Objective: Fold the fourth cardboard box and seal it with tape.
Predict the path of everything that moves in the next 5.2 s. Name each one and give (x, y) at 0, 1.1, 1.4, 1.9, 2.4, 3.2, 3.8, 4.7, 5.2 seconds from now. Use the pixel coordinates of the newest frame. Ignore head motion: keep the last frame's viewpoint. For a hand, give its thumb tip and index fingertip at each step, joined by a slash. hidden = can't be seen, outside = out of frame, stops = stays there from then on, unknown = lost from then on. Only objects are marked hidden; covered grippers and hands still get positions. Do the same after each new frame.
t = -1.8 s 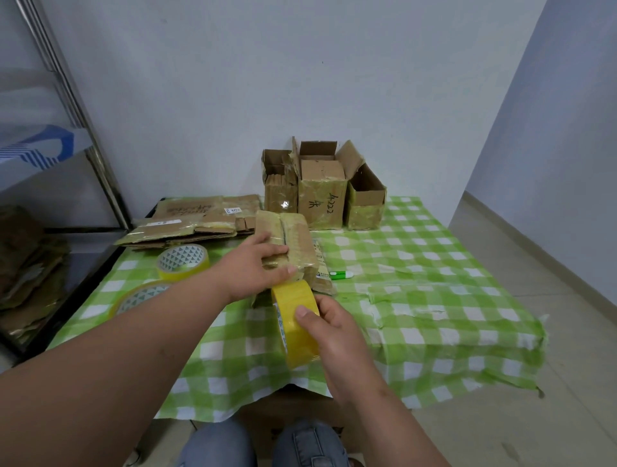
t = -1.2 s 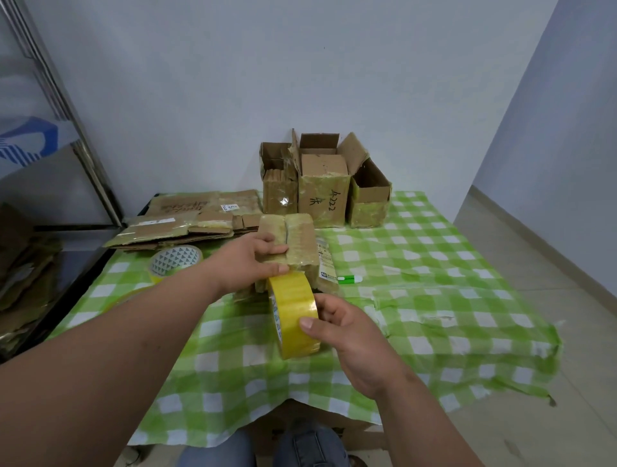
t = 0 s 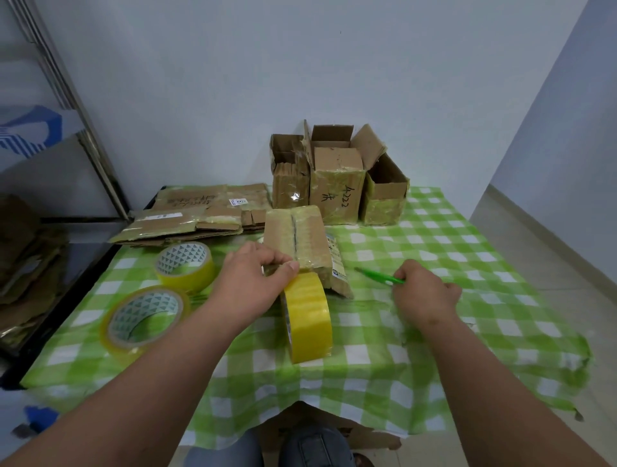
yellow tape roll: (307, 316) (307, 323) (308, 324) (304, 329) stops
green utility knife: (382, 277) (316, 250) (319, 253) (316, 258) (331, 267) (319, 274) (319, 275) (331, 275) (330, 271)
left hand: (297, 260)/(295, 263) (309, 289)/(288, 273) (317, 296)/(289, 272) (310, 295)/(293, 273) (318, 300)/(290, 263) (310, 294)/(300, 285) (320, 302)/(301, 283) (309, 298)/(304, 285) (315, 300)/(304, 285)
right hand: (405, 284)/(397, 277) (297, 258)/(314, 236) (299, 261)/(318, 242) (300, 265)/(317, 246) (332, 263)/(329, 265) (323, 261)/(318, 265) (325, 262)/(319, 263) (340, 260)/(333, 266) (333, 260)/(328, 262)

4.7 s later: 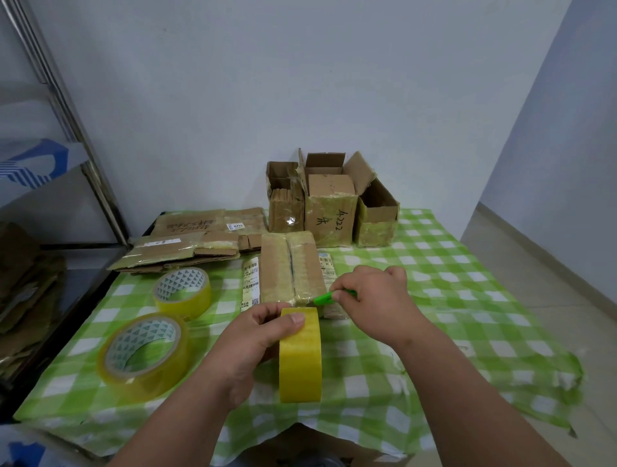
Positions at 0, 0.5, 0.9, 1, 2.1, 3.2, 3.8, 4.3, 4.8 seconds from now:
yellow tape roll: (300, 354) (300, 354) (299, 356) (298, 356) (299, 345) (304, 334) (301, 340) (301, 337) (305, 336)
green utility knife: (326, 299) (325, 295) (318, 301) (332, 305) (363, 320) stops
left hand: (305, 322)/(300, 309) (310, 324)/(300, 308) (309, 324)/(301, 311) (308, 326)/(299, 309) (275, 307)/(268, 297) (280, 306)/(277, 290) (282, 322)/(286, 322) (268, 296)/(263, 273) (254, 280)/(266, 288)
right hand: (335, 284)/(328, 289) (328, 283)/(323, 286) (323, 288)/(321, 290) (336, 290)/(333, 292) (288, 327)/(297, 339) (305, 319)/(300, 303) (298, 339)/(280, 337) (302, 319)/(298, 283) (305, 322)/(289, 312)

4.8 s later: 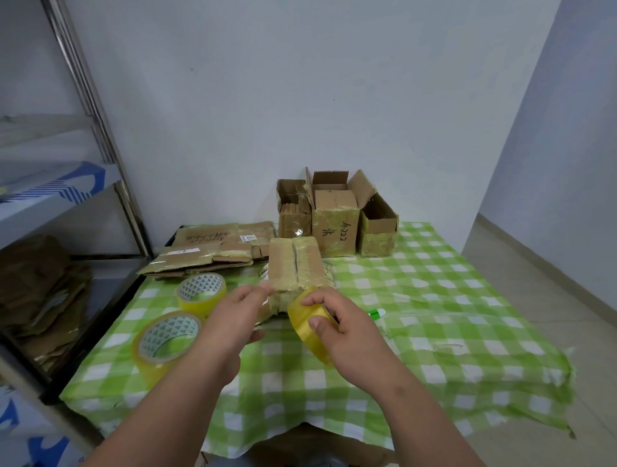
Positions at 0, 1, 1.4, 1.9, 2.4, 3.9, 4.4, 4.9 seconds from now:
yellow tape roll: (311, 325) (312, 326) (334, 296) (377, 277) (380, 276) (383, 262) (387, 281) (380, 269)
left hand: (267, 279)/(278, 286) (277, 267)/(278, 275) (268, 256)/(270, 264) (240, 255)/(240, 258) (250, 275)/(249, 279) (268, 294)/(262, 286) (285, 290)/(277, 290) (292, 300)/(281, 293)
right hand: (311, 315)/(297, 304) (326, 327)/(310, 315) (353, 292)/(345, 297) (375, 262)/(378, 277) (367, 264)/(374, 272) (331, 286)/(334, 290) (348, 285)/(333, 290) (326, 296)/(334, 301)

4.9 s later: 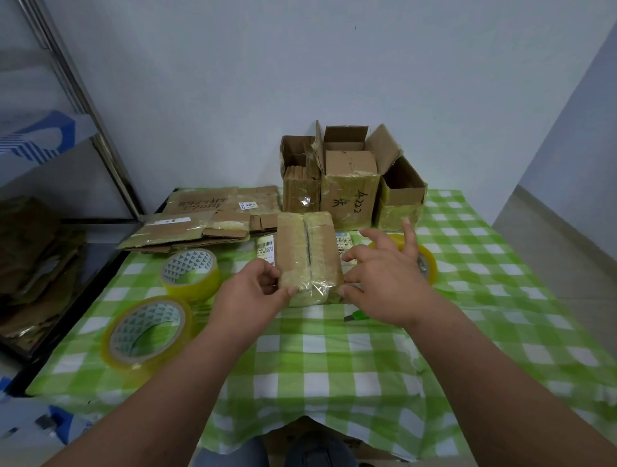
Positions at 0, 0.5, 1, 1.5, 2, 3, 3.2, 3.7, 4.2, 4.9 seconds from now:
yellow tape roll: (416, 260) (416, 260) (416, 260) (416, 260) (416, 260) (367, 266) (370, 268) (373, 265) (347, 334) (333, 373)
left hand: (293, 288)/(279, 279) (289, 287)/(292, 263) (304, 285)/(292, 267) (283, 289)/(277, 298) (284, 292)/(275, 294) (274, 275)/(275, 252) (274, 276)/(275, 252) (270, 275)/(274, 251) (243, 277)/(267, 256) (300, 291)/(287, 260)
right hand: (334, 285)/(344, 288) (334, 287)/(347, 284) (321, 289)/(336, 283) (341, 289)/(339, 272) (341, 291)/(334, 278) (391, 264)/(387, 248) (383, 265)/(398, 235) (386, 270)/(404, 247) (345, 338)/(346, 294) (346, 336)/(330, 324)

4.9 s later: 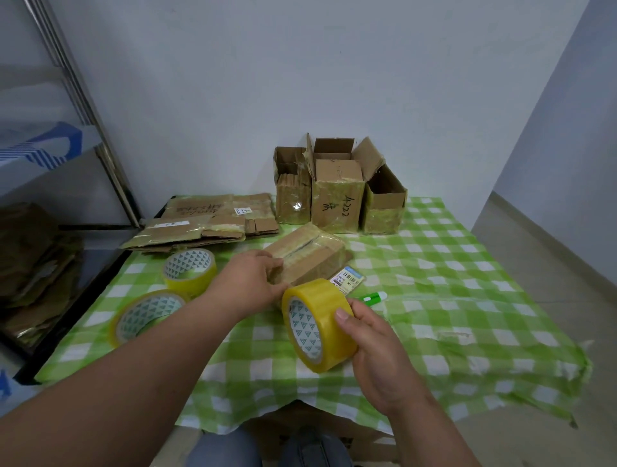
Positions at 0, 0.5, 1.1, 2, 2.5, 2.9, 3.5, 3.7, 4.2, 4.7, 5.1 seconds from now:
small taped cardboard box: (307, 258) (291, 258) (281, 258) (270, 243) stops
yellow tape roll: (319, 325) (280, 330) (280, 333) (284, 334) (280, 333) (281, 331) (281, 330) (280, 329) (280, 330) (284, 334) (284, 337)
green utility knife: (371, 299) (371, 299) (371, 299) (350, 306) (296, 268) (268, 270) (263, 278) (269, 277) (313, 291) (326, 293) (336, 294)
left hand: (292, 284)/(280, 257) (259, 263)/(263, 249) (249, 271)/(240, 267) (259, 285)/(260, 299) (258, 285)/(255, 300) (254, 281)/(254, 299) (256, 285)/(258, 299) (255, 286)/(254, 301) (254, 290)/(254, 299) (260, 289)/(260, 297) (262, 285)/(260, 302)
right hand: (332, 315)/(318, 306) (287, 328)/(277, 335) (289, 331)/(294, 340) (368, 312)/(353, 296) (306, 270)/(294, 264) (283, 259)/(270, 262) (275, 265)/(264, 269) (282, 265)/(271, 268) (332, 286)/(329, 290) (266, 278)/(274, 295) (267, 292)/(272, 295)

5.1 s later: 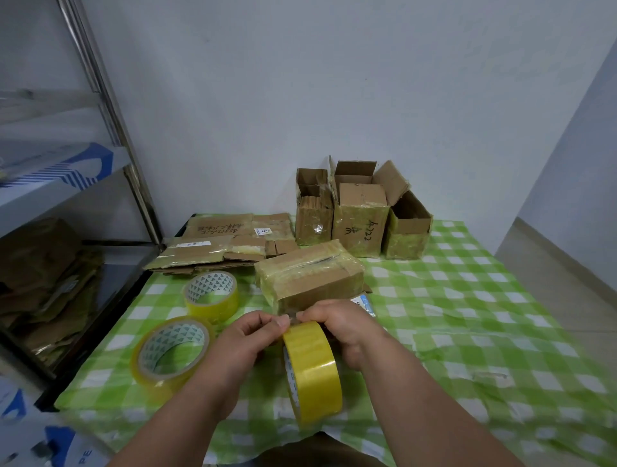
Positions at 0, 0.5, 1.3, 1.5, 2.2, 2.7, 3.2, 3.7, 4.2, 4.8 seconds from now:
small taped cardboard box: (310, 276) (312, 280) (315, 285) (312, 284) (296, 286) (295, 305) (292, 314) stops
yellow tape roll: (311, 373) (311, 375) (319, 360) (320, 360) (337, 345) (351, 360) (341, 368) (323, 330) (352, 312) (362, 343)
green utility knife: (365, 328) (381, 331) hidden hidden hidden hidden hidden hidden hidden hidden
left hand: (291, 317)/(286, 333) (289, 305)/(291, 282) (277, 317)/(292, 285) (278, 314)/(291, 282) (259, 292)/(269, 271) (293, 284)/(296, 277) (336, 298)/(333, 299) (319, 251)/(323, 258) (336, 234)/(332, 237) (333, 219)/(332, 220)
right hand: (292, 322)/(296, 324) (301, 324)/(299, 326) (325, 312)/(329, 314) (322, 311)/(327, 313) (340, 297)/(348, 300) (355, 299)/(365, 308) (341, 305)/(344, 314) (340, 340)/(331, 321) (353, 324)/(340, 330) (374, 342)/(357, 343)

